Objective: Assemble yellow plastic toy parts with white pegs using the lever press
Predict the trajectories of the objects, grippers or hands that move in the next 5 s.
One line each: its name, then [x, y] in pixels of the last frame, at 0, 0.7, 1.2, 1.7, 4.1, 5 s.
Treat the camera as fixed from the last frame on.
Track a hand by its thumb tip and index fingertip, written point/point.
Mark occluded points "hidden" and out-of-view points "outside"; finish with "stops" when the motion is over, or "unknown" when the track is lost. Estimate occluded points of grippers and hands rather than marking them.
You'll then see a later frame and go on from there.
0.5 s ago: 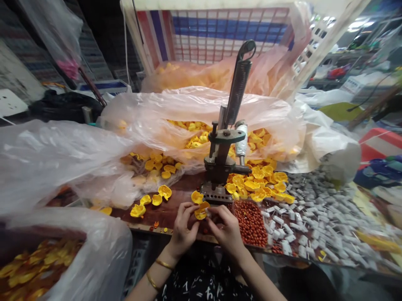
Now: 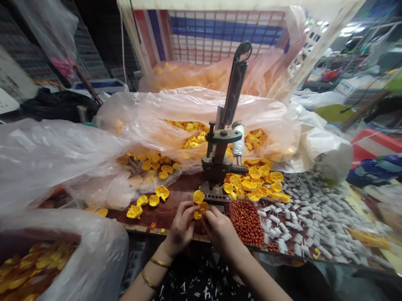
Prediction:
yellow plastic toy shell: [200, 206] [198, 203] [199, 202] [201, 186] [91, 210] hidden
yellow plastic toy shell: [160, 196] [160, 196] [160, 196] [160, 196] [160, 196] [198, 215]
left hand: [190, 220]/[200, 207] [196, 207]/[194, 203] [197, 207]/[196, 201] [205, 190]/[205, 185] [101, 220]/[118, 196] [200, 223]/[198, 209]
right hand: [203, 217]/[201, 219] [236, 214]/[234, 217] [207, 214]/[205, 215] [213, 196]/[212, 198] [273, 207]/[273, 211] [210, 216]/[212, 214]

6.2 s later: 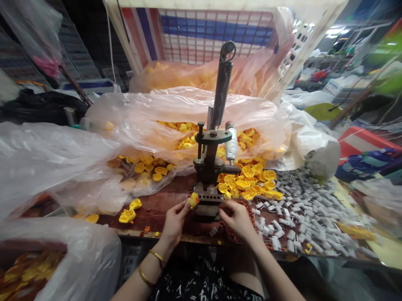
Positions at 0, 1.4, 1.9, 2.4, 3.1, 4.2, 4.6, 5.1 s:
white-wrapped press lever: [231, 142] [234, 132] [230, 137] [229, 145] stops
yellow plastic toy shell: [194, 200] [201, 190] [191, 191] hidden hidden hidden hidden hidden
yellow plastic toy shell: [130, 212] [130, 212] [130, 212] [130, 212] [147, 215] [180, 211] [151, 217] [120, 216]
white peg mechanism: hidden hidden hidden hidden [235, 204] [181, 215] [160, 219] [127, 219]
left hand: [191, 204]/[193, 199] [202, 196]/[205, 196] [195, 191]/[196, 189] [133, 219]/[121, 207] [159, 216]/[148, 209] [180, 222]/[179, 205] [158, 225]/[156, 209] [131, 220]/[128, 208]
right hand: [220, 210]/[218, 212] [242, 115]/[232, 125] [234, 122]/[230, 129] unknown

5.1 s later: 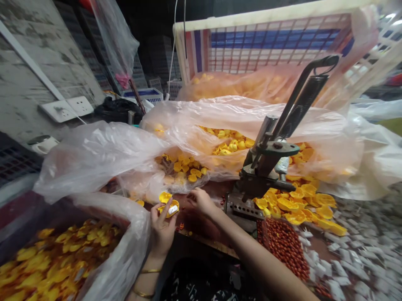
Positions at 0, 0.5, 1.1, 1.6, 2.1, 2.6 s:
yellow plastic toy shell: [170, 205] [185, 202] [227, 209] [234, 209] stops
white peg mechanism: [173, 209] [182, 207] hidden hidden hidden hidden
left hand: [176, 211]/[174, 200] [189, 208]/[186, 202] [223, 208]/[226, 215] [228, 208]/[229, 217] stops
right hand: [187, 202]/[185, 201] [200, 211]/[196, 211] [231, 220]/[230, 217] [236, 218]/[235, 217] stops

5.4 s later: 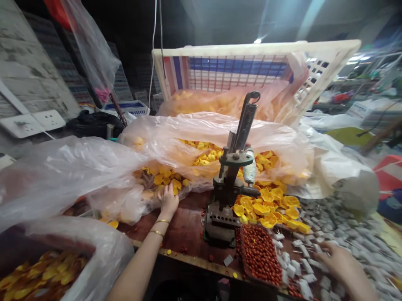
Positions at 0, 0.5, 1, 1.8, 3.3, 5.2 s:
yellow plastic toy shell: [175, 186] [209, 232] [206, 232] [218, 228] [211, 219] hidden
white peg mechanism: hidden [224, 235] [218, 243] hidden hidden hidden
left hand: [177, 193]/[173, 182] [208, 241]/[210, 222] [206, 237]/[211, 220] unknown
right hand: [318, 249]/[321, 249] [226, 242]/[226, 232] [216, 252]/[219, 243] [221, 231]/[224, 226] [220, 233]/[216, 230] [313, 248]/[314, 249]

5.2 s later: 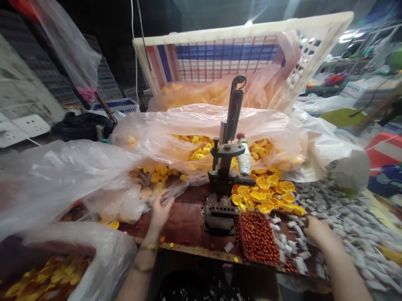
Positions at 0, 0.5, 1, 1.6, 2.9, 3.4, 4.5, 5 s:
white-wrapped press lever: [244, 156] [244, 156] [244, 156] [244, 156] [244, 156] [244, 156] [261, 152] [245, 157]
yellow plastic toy shell: hidden [180, 191] [200, 211] [211, 224] [207, 209] [210, 208] [213, 197] [68, 233]
right hand: [307, 227]/[308, 228] [294, 208]/[297, 207] [236, 213]/[234, 210] [216, 220]/[223, 228] [246, 218]/[243, 218] [216, 217]/[215, 216] [275, 137]/[251, 143] [279, 219]/[283, 223]

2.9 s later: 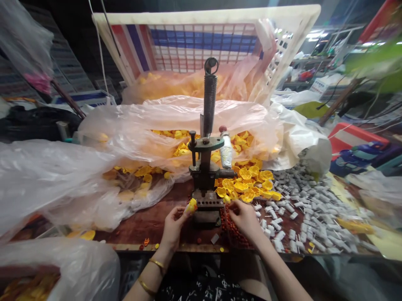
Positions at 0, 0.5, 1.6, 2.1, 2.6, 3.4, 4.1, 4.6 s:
white-wrapped press lever: [225, 150] [225, 150] [239, 145] [226, 152] stops
yellow plastic toy shell: [191, 207] [194, 206] [197, 194] [7, 263] hidden hidden hidden hidden
yellow plastic toy shell: hidden hidden hidden hidden hidden [180, 199] [191, 217] [199, 214]
white peg mechanism: hidden hidden hidden hidden [260, 207] [238, 207] [215, 214] [198, 219]
left hand: [191, 211]/[188, 210] [192, 210]/[194, 208] [202, 200]/[201, 198] [111, 225]/[107, 209] unknown
right hand: [229, 211]/[227, 211] [200, 214]/[199, 213] [251, 129]/[230, 137] [260, 207]/[263, 211] [262, 209]/[263, 214] [240, 206]/[238, 201] [199, 229]/[194, 225] [212, 219]/[207, 215]

